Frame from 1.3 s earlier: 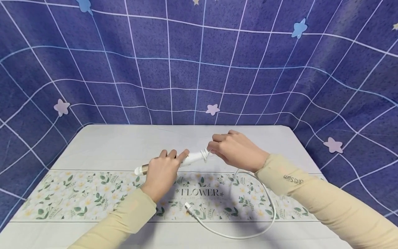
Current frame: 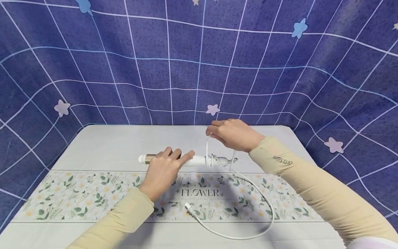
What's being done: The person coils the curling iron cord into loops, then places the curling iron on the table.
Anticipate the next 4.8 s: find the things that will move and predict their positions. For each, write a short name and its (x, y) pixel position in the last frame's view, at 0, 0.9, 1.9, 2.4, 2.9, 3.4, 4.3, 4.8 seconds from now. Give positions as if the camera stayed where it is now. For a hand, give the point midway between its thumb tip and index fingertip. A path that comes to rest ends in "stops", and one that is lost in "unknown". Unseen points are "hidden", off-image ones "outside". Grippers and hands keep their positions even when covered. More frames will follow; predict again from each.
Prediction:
white curling iron with cord: (188, 160) (191, 161) (189, 152) (188, 150) (185, 148) (180, 145) (179, 144) (183, 149)
left hand: (179, 157) (179, 156) (183, 151) (182, 150) (177, 148) (173, 146) (171, 144) (175, 149)
right hand: (205, 137) (214, 140) (217, 147) (213, 155) (214, 162) (217, 163) (216, 162) (210, 161)

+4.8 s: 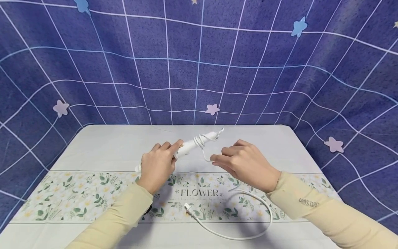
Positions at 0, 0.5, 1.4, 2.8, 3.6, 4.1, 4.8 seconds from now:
white curling iron with cord: (182, 149) (185, 156) (192, 162) (195, 159) (190, 152) (188, 150) (185, 148)
left hand: (174, 149) (178, 154) (185, 159) (186, 156) (182, 151) (181, 150) (177, 148)
right hand: (209, 161) (203, 151) (206, 138) (213, 138) (212, 150) (206, 154) (204, 163)

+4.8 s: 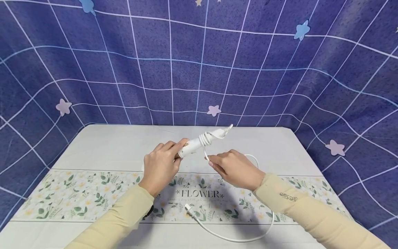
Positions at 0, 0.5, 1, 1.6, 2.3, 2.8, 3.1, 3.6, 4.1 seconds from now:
white curling iron with cord: (187, 148) (186, 147) (185, 145) (183, 143) (183, 147) (184, 152) (188, 156) (191, 158) (194, 159)
left hand: (179, 148) (178, 147) (176, 144) (174, 143) (174, 146) (177, 150) (180, 153) (182, 155) (185, 156)
right hand: (206, 164) (209, 166) (210, 162) (213, 164) (211, 166) (211, 156) (211, 148) (211, 134) (211, 133)

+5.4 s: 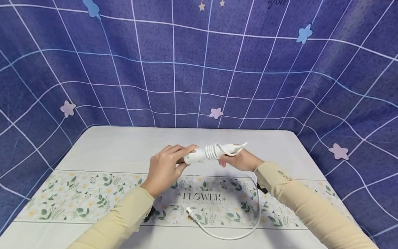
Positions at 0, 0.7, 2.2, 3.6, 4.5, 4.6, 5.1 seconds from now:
white curling iron with cord: (194, 156) (189, 148) (190, 152) (193, 160) (196, 162) stops
left hand: (188, 156) (183, 149) (182, 151) (184, 159) (186, 159) (187, 160) (189, 160)
right hand: (212, 160) (215, 166) (214, 163) (213, 152) (209, 144) (209, 141) (214, 135)

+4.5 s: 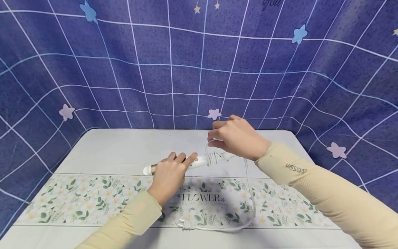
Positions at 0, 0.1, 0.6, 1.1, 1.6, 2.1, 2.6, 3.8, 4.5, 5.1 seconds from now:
white curling iron with cord: (193, 163) (194, 162) (196, 164) (196, 163) (196, 163) (195, 157) (190, 151) (185, 143) (185, 148) (187, 151)
left hand: (184, 160) (185, 161) (187, 161) (187, 160) (188, 161) (188, 156) (182, 150) (176, 143) (176, 146) (178, 150)
right hand: (206, 144) (206, 142) (211, 135) (215, 133) (218, 138) (216, 149) (208, 160) (215, 173) (210, 171) (203, 154)

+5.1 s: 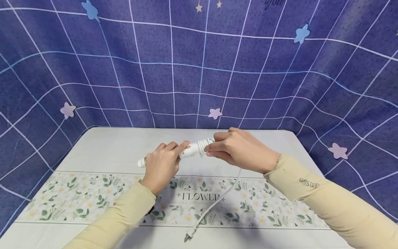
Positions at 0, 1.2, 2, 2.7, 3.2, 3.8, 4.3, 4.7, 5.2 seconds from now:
white curling iron with cord: (188, 150) (195, 159) (193, 159) (195, 157) (192, 152) (185, 142) stops
left hand: (179, 149) (188, 155) (184, 156) (186, 154) (186, 151) (179, 143) (179, 142) (180, 142) (177, 141)
right hand: (204, 153) (204, 133) (211, 139) (209, 143) (214, 151) (214, 156) (216, 164) (216, 166) (209, 179)

